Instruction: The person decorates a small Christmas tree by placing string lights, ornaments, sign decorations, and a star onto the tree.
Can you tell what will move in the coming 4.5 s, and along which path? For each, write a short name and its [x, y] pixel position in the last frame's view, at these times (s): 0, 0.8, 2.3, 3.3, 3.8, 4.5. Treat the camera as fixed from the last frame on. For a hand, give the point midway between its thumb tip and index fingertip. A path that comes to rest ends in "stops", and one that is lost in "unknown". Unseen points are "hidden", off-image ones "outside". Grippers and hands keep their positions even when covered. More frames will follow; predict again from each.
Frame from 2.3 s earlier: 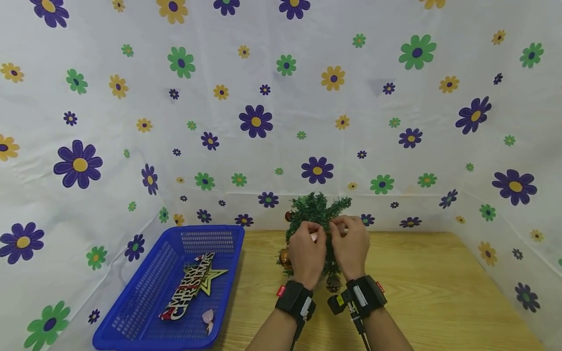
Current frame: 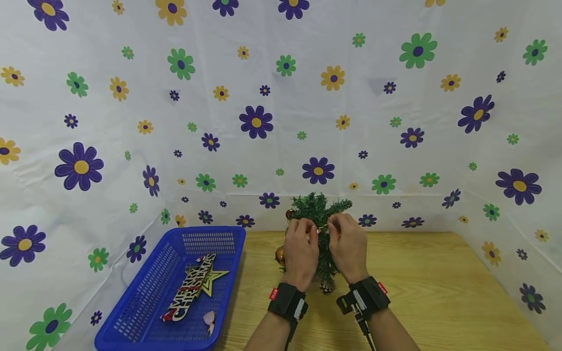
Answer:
peach ribbon bow: [211, 323] [211, 323] [211, 323] [210, 323] [201, 285] [276, 294]
left hand: [304, 224] [282, 222] [260, 282] [207, 310] [191, 288] [269, 298]
right hand: [317, 220] [335, 224] [341, 286] [351, 290] [354, 291] [287, 297]

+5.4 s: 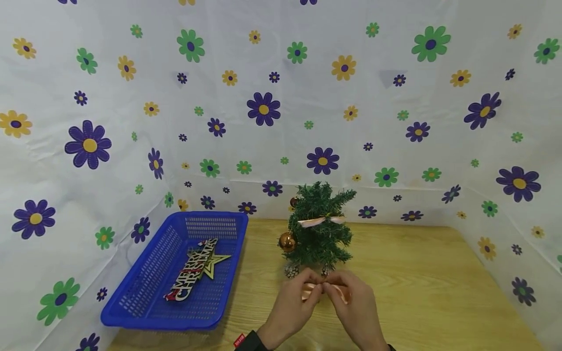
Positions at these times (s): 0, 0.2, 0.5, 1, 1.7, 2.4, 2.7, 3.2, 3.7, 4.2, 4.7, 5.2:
peach ribbon bow: [323, 291] [324, 286] [328, 274] [330, 267] [329, 264] [326, 266] [327, 269] [326, 265] stops
left hand: [314, 278] [314, 272] [315, 261] [314, 253] [315, 250] [312, 251] [314, 256] [314, 250] [316, 247] stops
right hand: [312, 274] [319, 271] [324, 262] [326, 252] [323, 247] stops

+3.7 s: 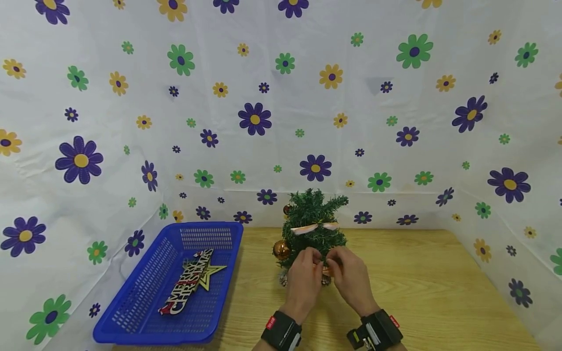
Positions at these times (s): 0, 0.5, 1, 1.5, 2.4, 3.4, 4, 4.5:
left hand: [310, 254] [310, 254] [313, 254] [312, 255] [303, 258] [267, 267] [250, 291] [262, 274]
right hand: [316, 254] [315, 253] [314, 253] [315, 256] [321, 256] [335, 266] [343, 295] [334, 286]

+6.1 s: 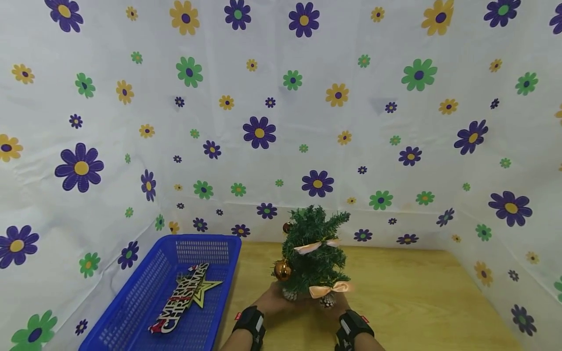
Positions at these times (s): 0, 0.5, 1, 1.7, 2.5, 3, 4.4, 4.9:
Merry Christmas sign: [179, 298] [179, 298] [179, 298] [179, 298] [179, 298] [179, 298] [213, 235] [306, 267]
left hand: [292, 282] [286, 291] [285, 293] [264, 304] [242, 295] [183, 279] [192, 249] [265, 260]

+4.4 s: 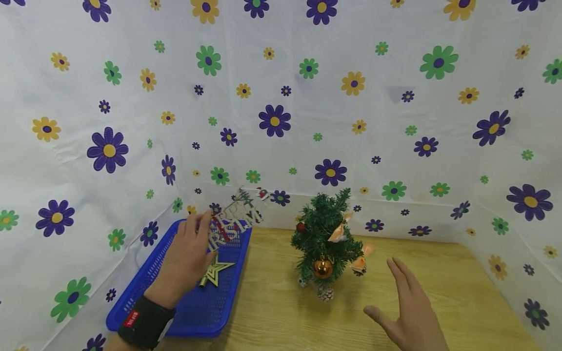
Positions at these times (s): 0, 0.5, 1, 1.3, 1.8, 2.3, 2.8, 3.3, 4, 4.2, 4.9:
Merry Christmas sign: [230, 218] [318, 250] [319, 228] [316, 226] [314, 229] [316, 233] stops
left hand: [211, 231] [279, 243] [275, 215] [276, 217] [275, 220] [276, 223] [274, 220] [268, 215] [255, 263] [261, 282] [215, 253]
right hand: [360, 273] [340, 238] [348, 224] [342, 223] [338, 226] [337, 230] [337, 228] [348, 222] [357, 275] [350, 288] [349, 298]

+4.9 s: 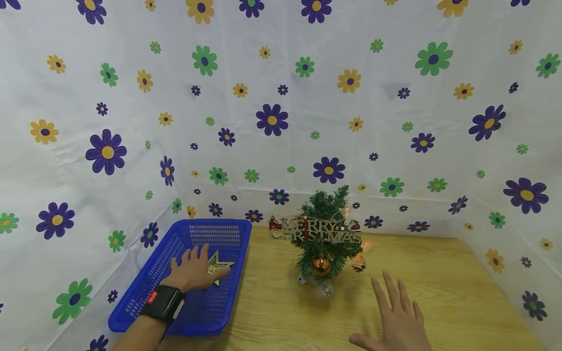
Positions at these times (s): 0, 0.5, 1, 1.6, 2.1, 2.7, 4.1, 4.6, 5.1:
gold star tree topper: [212, 268] [212, 268] [213, 268] [201, 247] [214, 228] [301, 264] [314, 275] [317, 262] [314, 213]
left hand: [215, 252] [212, 254] [211, 260] [199, 235] [208, 216] [287, 249] [276, 258] [277, 246] [277, 204]
right hand: [348, 294] [355, 297] [359, 298] [358, 299] [348, 290] [317, 266] [333, 264] [336, 250] [334, 206]

